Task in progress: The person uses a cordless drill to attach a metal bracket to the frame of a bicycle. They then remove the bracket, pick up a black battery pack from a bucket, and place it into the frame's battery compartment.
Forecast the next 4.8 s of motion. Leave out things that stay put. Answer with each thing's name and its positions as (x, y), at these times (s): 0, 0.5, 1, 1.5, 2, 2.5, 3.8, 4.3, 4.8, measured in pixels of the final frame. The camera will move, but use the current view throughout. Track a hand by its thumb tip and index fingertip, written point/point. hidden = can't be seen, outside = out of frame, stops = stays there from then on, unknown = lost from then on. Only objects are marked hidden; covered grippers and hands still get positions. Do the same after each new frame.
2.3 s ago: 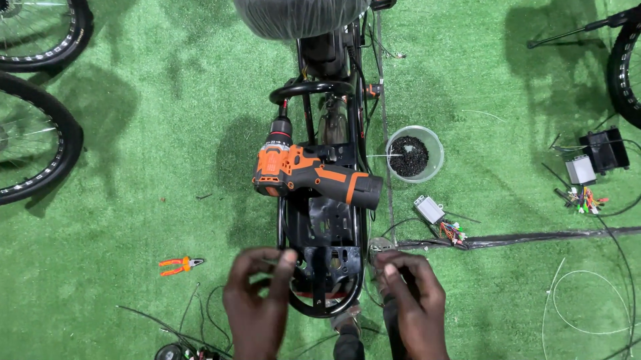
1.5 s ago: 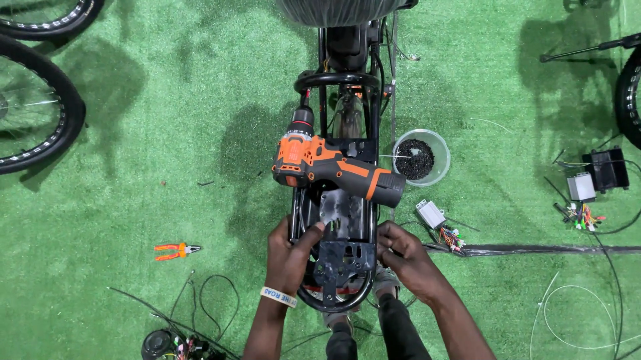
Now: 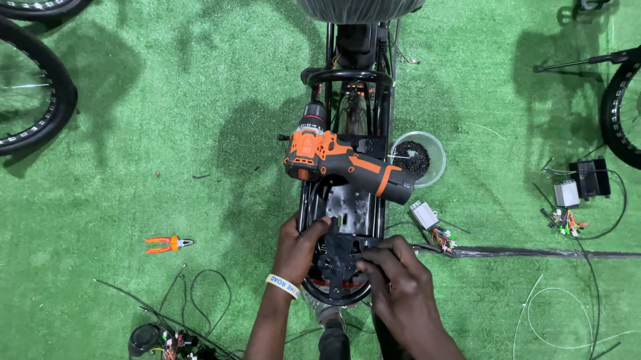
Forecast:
left hand: (325, 220)/(327, 220) (327, 220)/(329, 220) (322, 224)/(322, 219) (324, 223)/(323, 216) (323, 222)/(320, 217) (324, 223)/(320, 215) (377, 295)/(370, 290) (369, 258)/(365, 240) (371, 258)/(364, 249)
right hand: (365, 263)/(360, 257) (364, 255)/(358, 245) (395, 238)/(390, 240) (391, 247)/(389, 244) (365, 262)/(365, 255) (363, 262)/(373, 262) (388, 306)/(383, 298) (362, 277)/(364, 259) (358, 274)/(360, 266)

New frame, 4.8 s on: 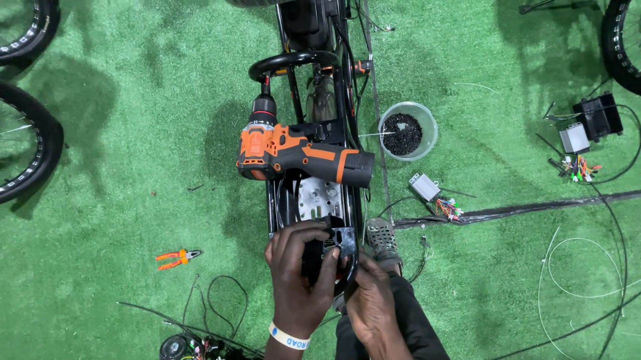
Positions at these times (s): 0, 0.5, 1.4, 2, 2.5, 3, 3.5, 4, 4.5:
orange and black cordless drill: (289, 153) (289, 153) (289, 153) (289, 153) (289, 153) (289, 153) (282, 158) (196, 264) (217, 338)
left hand: (335, 249)/(328, 240) (334, 249)/(326, 245) (335, 249)/(328, 249) (333, 249)/(327, 249) (333, 249)/(327, 249) (312, 189)/(303, 186) (307, 152)/(292, 146) (225, 280)/(224, 255) outside/(198, 324)
right hand: (343, 262)/(346, 254) (345, 263)/(346, 254) (363, 257)/(357, 246) (359, 255)/(354, 246) (361, 258)/(358, 248) (359, 253)/(348, 244) (358, 249)/(338, 240) (355, 261)/(354, 252) (357, 260)/(344, 248)

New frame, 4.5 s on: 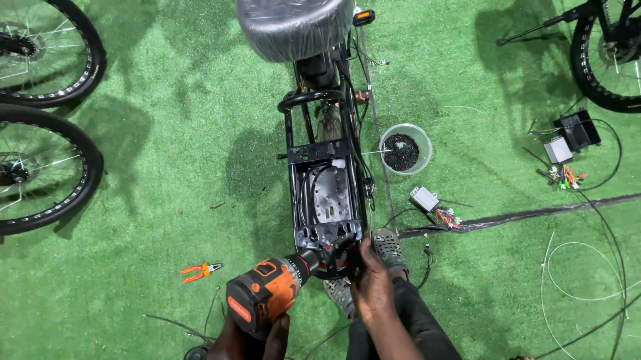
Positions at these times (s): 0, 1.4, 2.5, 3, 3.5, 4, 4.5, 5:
orange and black cordless drill: (264, 294) (282, 281) (281, 287) (284, 284) (318, 263) (306, 265) stops
left hand: (281, 317)/(252, 281) (295, 304)/(278, 279) (295, 310)/(280, 280) (297, 307)/(282, 276) (332, 293)/(303, 271) (328, 293)/(301, 258) (330, 299)/(301, 266) (324, 300)/(284, 257)

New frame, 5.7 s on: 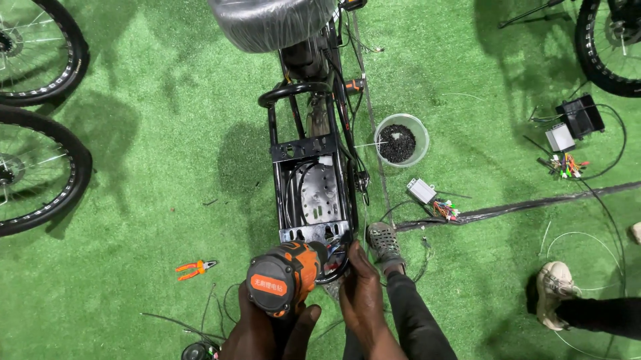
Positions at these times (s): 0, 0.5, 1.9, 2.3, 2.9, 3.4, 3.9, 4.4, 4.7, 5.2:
orange and black cordless drill: (282, 279) (277, 282) (296, 288) (292, 318) (391, 252) (371, 254) (365, 253) (331, 255) (327, 265) (353, 299)
left hand: (312, 311)/(276, 271) (310, 305)/(269, 263) (265, 276)/(282, 270) (287, 290)/(292, 310) (346, 269)/(318, 255) (346, 246)/(333, 246) (347, 245)/(337, 245) (345, 244)/(336, 244) (343, 242)/(334, 244) (339, 246)/(334, 242)
right hand: (351, 243)/(343, 247) (352, 244)/(344, 239) (356, 248)/(349, 239) (360, 338)/(339, 302) (384, 295)/(391, 256) (366, 303)/(377, 260) (378, 284)/(365, 244) (333, 299)/(358, 272) (322, 318)/(348, 299) (309, 338)/(342, 315)

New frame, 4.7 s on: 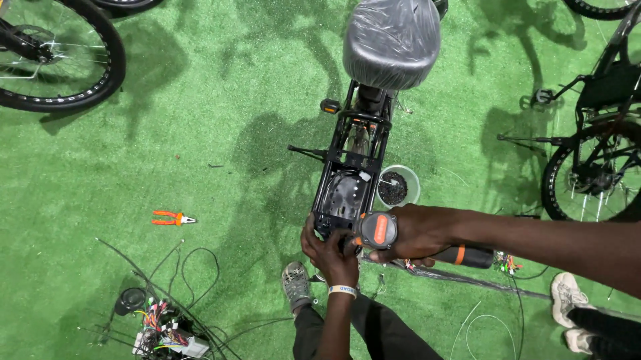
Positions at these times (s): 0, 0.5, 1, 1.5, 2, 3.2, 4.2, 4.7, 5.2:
orange and black cordless drill: (386, 233) (389, 260) (388, 261) (383, 273) (414, 263) (398, 239) (382, 241) (385, 241) (395, 240)
right hand: (372, 262)/(390, 257) (358, 272)/(373, 271) (357, 259)/(365, 238) (360, 254)/(361, 263) (390, 275)/(386, 273) (394, 267)/(413, 261) (383, 266)/(401, 253) (390, 262)/(387, 244) (373, 262)/(372, 244)

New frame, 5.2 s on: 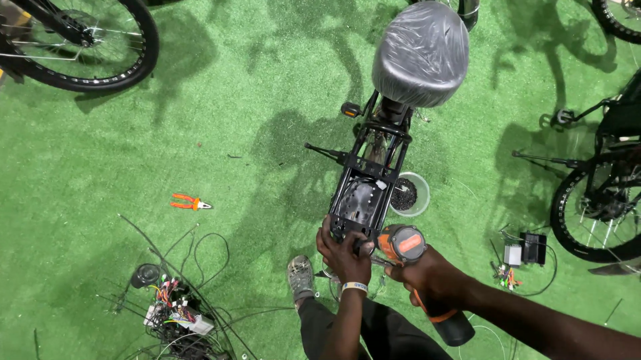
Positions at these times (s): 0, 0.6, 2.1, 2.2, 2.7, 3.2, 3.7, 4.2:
orange and black cordless drill: (409, 255) (431, 278) (484, 308) (482, 308) (479, 308) (468, 310) (455, 296) (485, 312)
left hand: (370, 239)/(365, 242) (371, 241)/(367, 244) (403, 247)/(387, 239) (401, 248)/(392, 242) (398, 246)/(394, 244) (408, 244)/(407, 242) (416, 240)/(418, 255) (376, 190)/(374, 189)
right hand: (386, 273)/(386, 256) (406, 278)/(404, 283) (460, 322)/(452, 320) (461, 320)/(454, 315) (457, 318)/(451, 314) (430, 321)/(442, 322) (428, 304)/(428, 300) (457, 314)/(455, 311)

